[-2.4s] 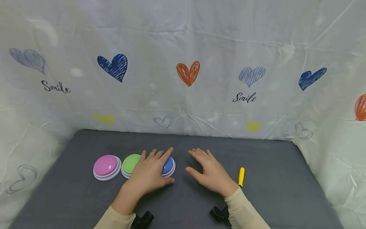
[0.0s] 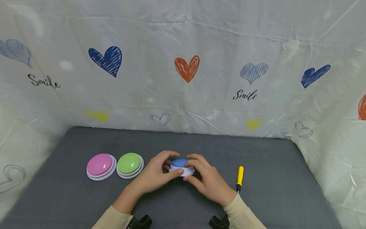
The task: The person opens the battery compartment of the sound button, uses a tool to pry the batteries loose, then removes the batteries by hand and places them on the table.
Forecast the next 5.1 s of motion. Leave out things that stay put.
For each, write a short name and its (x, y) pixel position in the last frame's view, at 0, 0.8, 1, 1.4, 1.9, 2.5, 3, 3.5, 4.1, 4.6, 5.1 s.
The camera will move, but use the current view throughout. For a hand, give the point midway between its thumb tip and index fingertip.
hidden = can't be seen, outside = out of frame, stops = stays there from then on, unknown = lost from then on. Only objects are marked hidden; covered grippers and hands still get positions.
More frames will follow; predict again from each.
blue sound button with white base: (182, 167) (185, 169) (184, 169) (185, 166) (187, 167) (186, 171) (185, 174) stops
left hand: (172, 161) (175, 166) (174, 165) (168, 164) (172, 165) (174, 167) (176, 171) stops
right hand: (174, 170) (178, 161) (179, 163) (181, 166) (175, 168) (175, 170) (172, 176) (173, 180) stops

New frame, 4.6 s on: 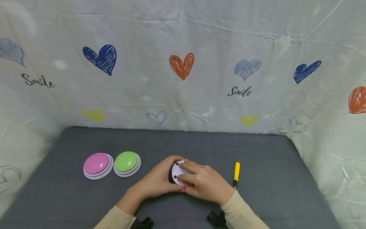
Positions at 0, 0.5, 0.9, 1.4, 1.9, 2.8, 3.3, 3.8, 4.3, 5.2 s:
white battery cover: hidden hidden (186, 177) (188, 172) (189, 166) (212, 150) (259, 136) (279, 145) stops
right hand: (170, 180) (171, 177) (173, 175) (178, 173) (180, 169) (201, 152) (246, 139) (265, 145) stops

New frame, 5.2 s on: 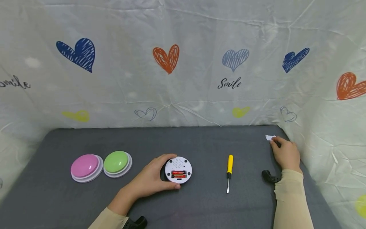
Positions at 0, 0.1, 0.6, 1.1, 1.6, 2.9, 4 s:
yellow-handled screwdriver: (229, 171) (229, 171) (229, 171) (229, 171) (228, 170) (197, 152) (195, 157)
right hand: (258, 139) (259, 138) (255, 132) (227, 144) (211, 163) (184, 148) (181, 157)

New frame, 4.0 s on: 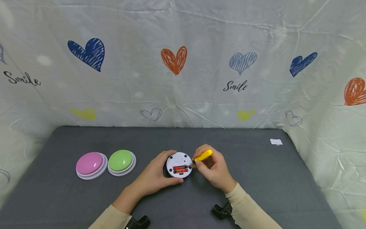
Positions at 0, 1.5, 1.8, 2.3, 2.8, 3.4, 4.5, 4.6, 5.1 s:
yellow-handled screwdriver: (200, 158) (206, 154) (206, 153) (208, 153) (208, 153) (207, 155) (206, 156) (206, 156) (207, 153)
red and black battery: (181, 171) (181, 170) (181, 170) (182, 171) (185, 167) (184, 160) stops
right hand: (185, 158) (194, 151) (195, 150) (196, 149) (197, 150) (195, 152) (193, 154) (193, 154) (195, 151)

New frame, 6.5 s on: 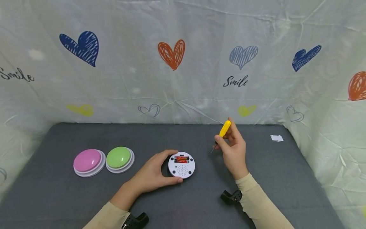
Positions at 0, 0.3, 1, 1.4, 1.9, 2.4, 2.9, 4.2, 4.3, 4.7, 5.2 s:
yellow-handled screwdriver: (221, 135) (225, 137) (226, 151) stops
red and black battery: (182, 158) (182, 158) (183, 159) (184, 159) (184, 157) (188, 164) (186, 167) (185, 163) (186, 162) (199, 153) (246, 132)
left hand: (171, 164) (171, 163) (171, 164) (171, 163) (168, 159) (161, 153) (170, 162) (169, 159) stops
right hand: (210, 127) (212, 127) (209, 140) (211, 138) (199, 138) (180, 163) (175, 169) (173, 170) (173, 170) (185, 156) (230, 132)

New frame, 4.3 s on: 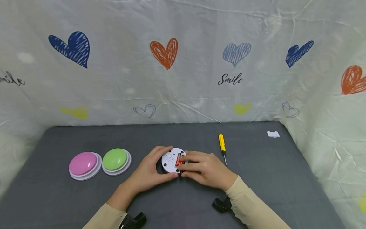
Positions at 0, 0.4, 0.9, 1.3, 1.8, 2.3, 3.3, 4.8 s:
red and black battery: (181, 162) (193, 152) (241, 130) (269, 131) (276, 137) (275, 142) hidden (277, 142)
right hand: (170, 169) (182, 156) (226, 130) (253, 129) (260, 135) (259, 138) (257, 135) (169, 164)

